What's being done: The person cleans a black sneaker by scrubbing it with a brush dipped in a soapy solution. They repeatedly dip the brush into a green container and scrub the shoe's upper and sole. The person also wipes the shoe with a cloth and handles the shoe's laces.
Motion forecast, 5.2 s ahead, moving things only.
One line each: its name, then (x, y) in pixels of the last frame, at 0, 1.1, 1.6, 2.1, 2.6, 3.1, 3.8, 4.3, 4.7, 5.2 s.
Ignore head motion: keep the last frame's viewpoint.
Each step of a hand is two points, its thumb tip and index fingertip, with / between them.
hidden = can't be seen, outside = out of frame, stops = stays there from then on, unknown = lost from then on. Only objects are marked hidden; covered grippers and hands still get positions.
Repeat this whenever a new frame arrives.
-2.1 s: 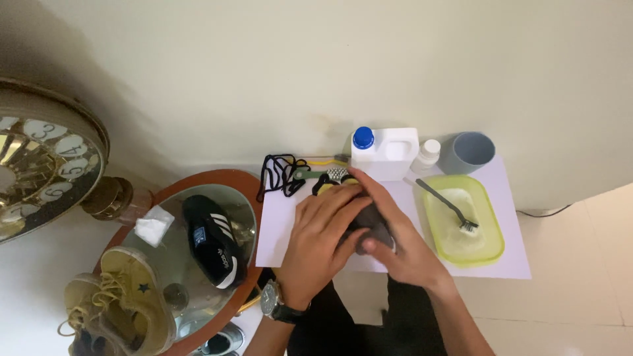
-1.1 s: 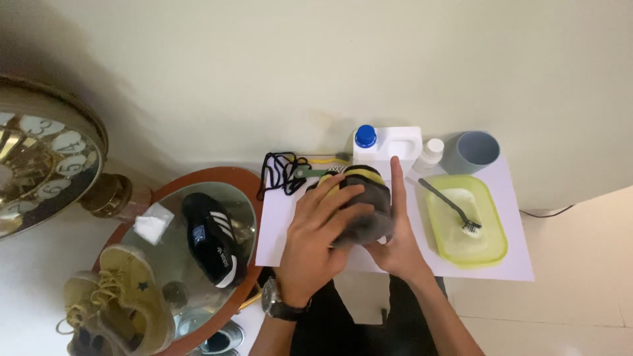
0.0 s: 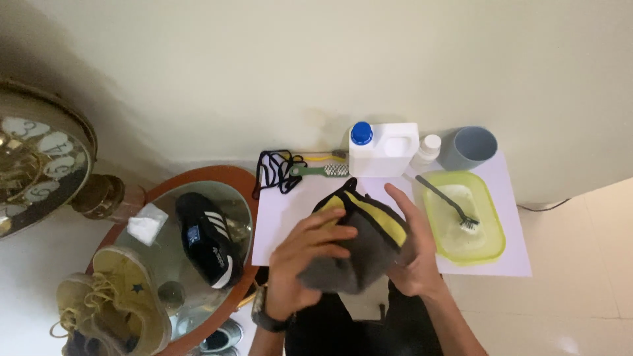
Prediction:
black sneaker with white stripes: (388, 242) (360, 228) (350, 220) (358, 228) (360, 229) (357, 226) (361, 221) (380, 232) stops
gray and yellow cloth: (356, 240) (293, 219) stops
black long-handled brush: (448, 202) (448, 202) (448, 202) (448, 202) (448, 202) (448, 202) (448, 202) (448, 202) (459, 211) (439, 204)
left hand: (325, 284)/(345, 253) (330, 235)/(347, 207) (315, 210)/(338, 194) (345, 244)/(356, 213) (331, 230)/(340, 206) (332, 230)/(327, 208) (304, 206)/(303, 192) (425, 190)/(432, 175) (441, 191)/(436, 193) (426, 198)/(423, 197)
right hand: (380, 254)/(391, 194) (354, 252)/(377, 203) (353, 243)/(355, 201) (357, 245)/(362, 212) (366, 245)/(365, 221) (358, 251)/(351, 200) (348, 238)/(340, 192) (458, 213)/(452, 190) (505, 228)/(503, 200) (501, 225)/(491, 197)

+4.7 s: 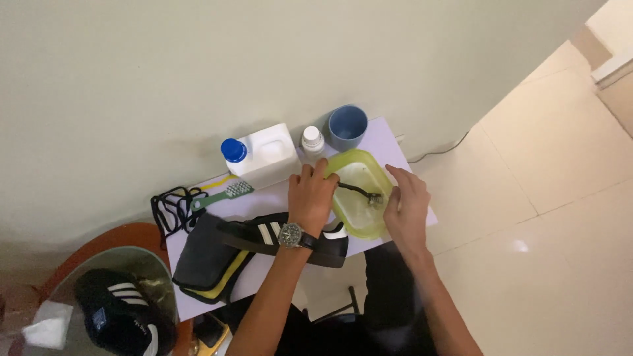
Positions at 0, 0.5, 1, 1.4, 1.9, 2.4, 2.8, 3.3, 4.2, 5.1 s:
black sneaker with white stripes: (282, 238) (282, 238) (282, 238) (282, 238) (282, 238) (290, 239) (275, 235) (267, 246) stops
black long-handled brush: (356, 190) (340, 189) (336, 192) (342, 187) (332, 191) (246, 223) (184, 266) (172, 269) (180, 273) (189, 271)
left hand: (335, 177)/(333, 180) (326, 188)/(325, 186) (314, 194)/(318, 189) (317, 198)/(322, 191) (314, 199)/(320, 193) (235, 245)/(240, 236) (167, 258)/(176, 280) (144, 260)/(154, 285) (157, 265)/(165, 290) (170, 261)/(176, 283)
right hand: (399, 191)/(387, 167) (395, 189)/(378, 168) (395, 192)/(379, 169) (393, 190)/(378, 167) (394, 189)/(377, 168) (317, 230)/(308, 208) (252, 266)/(227, 224) (256, 265)/(210, 248) (250, 269)/(210, 256) (246, 269)/(208, 257)

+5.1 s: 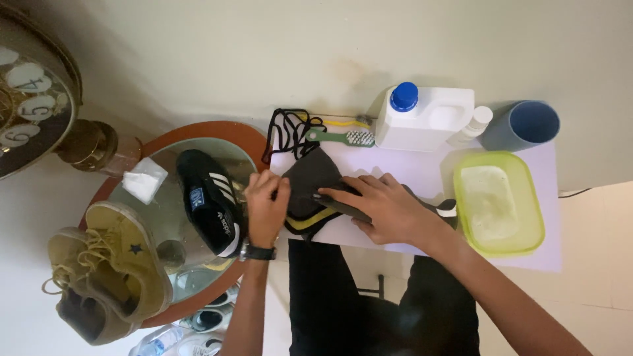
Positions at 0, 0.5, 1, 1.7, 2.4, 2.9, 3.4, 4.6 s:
black long-handled brush: (301, 196) (333, 204) (290, 192) (293, 194) (293, 194) (338, 204) (293, 195) (317, 200)
left hand: (285, 177)/(282, 200) (317, 186)/(314, 193) (277, 185)/(274, 190) (286, 188)/(277, 184) (284, 189)/(282, 186) (319, 195)/(314, 193) (281, 194)/(277, 192) (301, 194)/(299, 197)

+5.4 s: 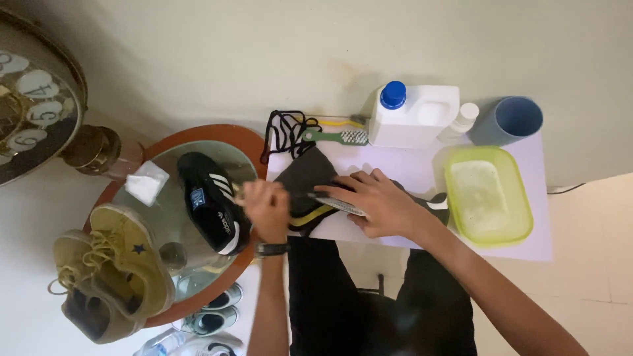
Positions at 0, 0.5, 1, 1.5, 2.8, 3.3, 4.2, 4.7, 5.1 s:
black long-handled brush: (299, 196) (332, 201) (293, 191) (330, 200) (293, 189) (336, 200) (291, 194) (337, 204) (320, 197)
left hand: (284, 185)/(282, 198) (317, 186)/(314, 193) (285, 182)/(281, 180) (312, 187)/(309, 188) (287, 178)/(288, 183) (321, 189)/(319, 188) (279, 185)/(281, 193) (324, 196)/(320, 195) (311, 190)/(307, 191)

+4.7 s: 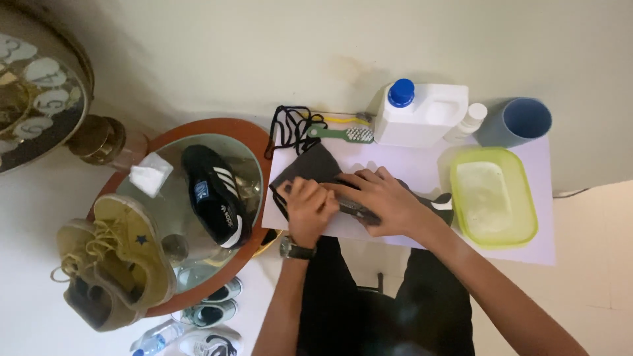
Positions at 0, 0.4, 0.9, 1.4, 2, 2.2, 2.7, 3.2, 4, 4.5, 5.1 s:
black long-handled brush: (338, 203) (322, 196) (303, 192) (323, 196) (340, 201) (298, 193) (336, 199) (294, 188) (340, 203) (300, 191) (321, 194)
left hand: (325, 194)/(322, 193) (312, 188)/(309, 189) (288, 180)/(287, 197) (311, 184)/(307, 191) (323, 188)/(315, 187) (289, 180)/(287, 193) (321, 183)/(320, 186) (287, 178)/(282, 187) (326, 187)/(322, 192) (297, 182)/(293, 180) (309, 184)/(307, 190)

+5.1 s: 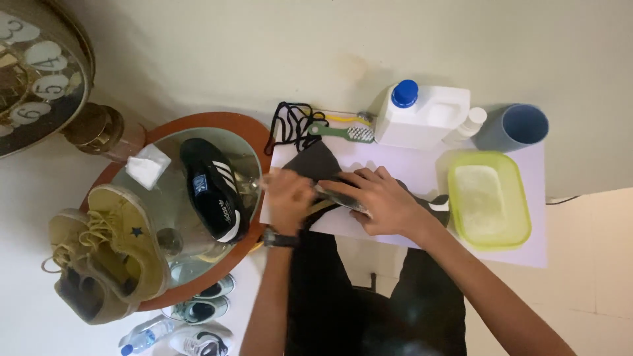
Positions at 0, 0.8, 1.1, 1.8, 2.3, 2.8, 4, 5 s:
black sneaker with white stripes: (374, 200) (374, 197) (374, 199) (386, 203) stops
gray and yellow cloth: (313, 179) (313, 179) (313, 179) (313, 179) (313, 179) (313, 179) (273, 180) (333, 233)
black long-handled brush: (321, 193) (297, 190) (291, 195) (384, 164) (476, 203) (482, 186) stops
left hand: (309, 182)/(306, 188) (287, 176)/(285, 192) (276, 180)/(275, 199) (361, 176)/(367, 175) (475, 198)/(472, 194) (334, 141)/(349, 129) (238, 180)/(244, 167) (284, 219)/(301, 211)
right hand: (352, 214)/(324, 187) (353, 213)/(322, 185) (350, 213)/(321, 183) (507, 250)/(475, 166) (500, 239)/(542, 197) (428, 237)/(459, 180) (372, 179)/(369, 136) (319, 206)/(305, 160)

